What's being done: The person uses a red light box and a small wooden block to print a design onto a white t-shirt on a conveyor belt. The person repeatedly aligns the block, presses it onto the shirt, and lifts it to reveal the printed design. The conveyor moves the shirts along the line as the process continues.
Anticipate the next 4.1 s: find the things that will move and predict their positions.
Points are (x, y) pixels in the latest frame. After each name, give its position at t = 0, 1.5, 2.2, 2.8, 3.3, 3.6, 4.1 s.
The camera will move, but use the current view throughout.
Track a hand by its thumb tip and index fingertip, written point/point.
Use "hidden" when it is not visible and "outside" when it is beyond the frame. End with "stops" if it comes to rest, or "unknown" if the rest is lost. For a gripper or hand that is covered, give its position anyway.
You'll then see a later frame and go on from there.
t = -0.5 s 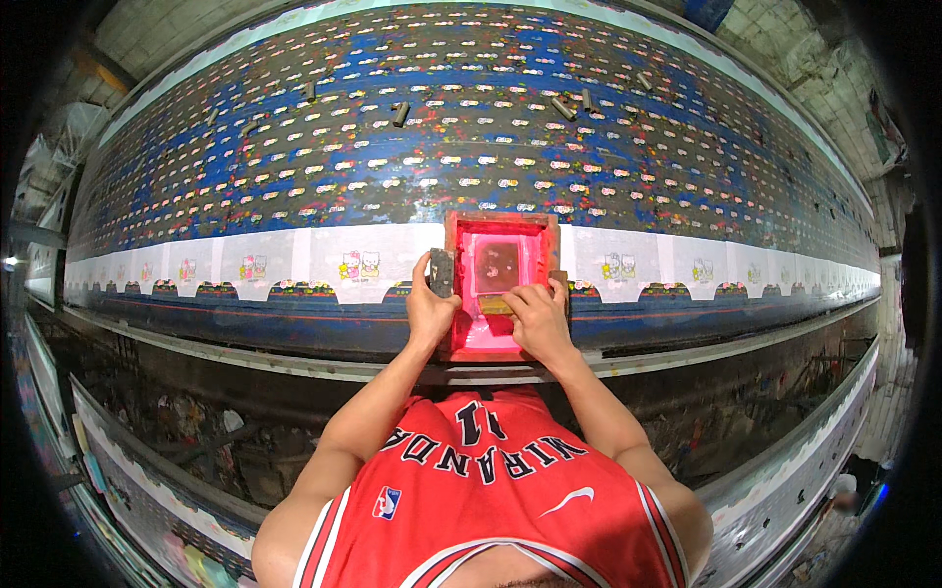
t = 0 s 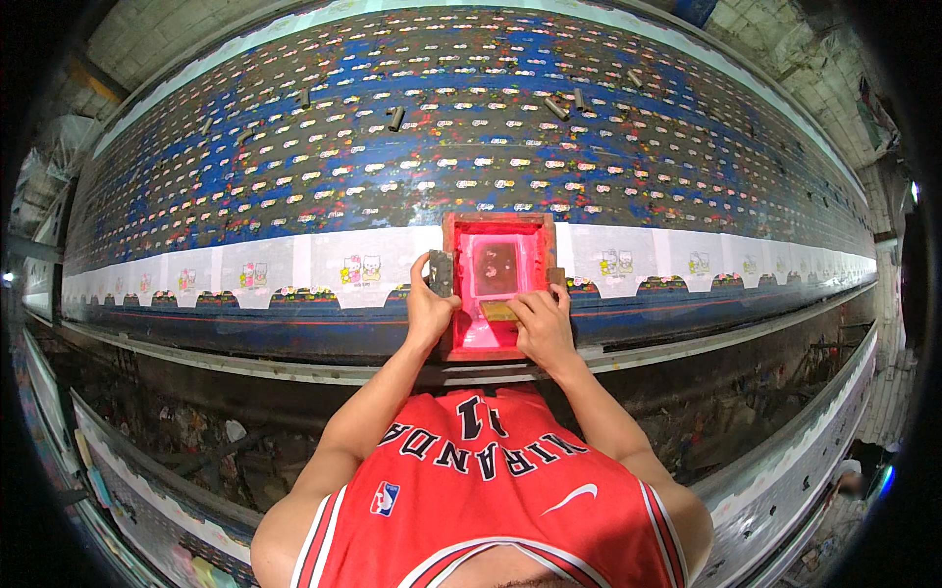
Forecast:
red wooden screen-printing frame: (499, 285) (605, 279) (609, 280) (609, 281) (606, 281) (644, 275) (689, 278)
small wooden squeegee block: (502, 309) (613, 295) (616, 299) (613, 274) (616, 305) (653, 296) (698, 295)
left hand: (457, 300)/(429, 254) (570, 292)/(533, 253) (578, 294)/(549, 256) (576, 296)/(547, 259) (575, 295)/(546, 259) (614, 293)/(587, 253) (665, 289)/(644, 255)
right hand: (520, 321)/(511, 305) (622, 307)/(618, 290) (626, 310)/(623, 293) (627, 284)/(621, 270) (627, 310)/(621, 297) (663, 304)/(661, 290) (704, 306)/(704, 291)

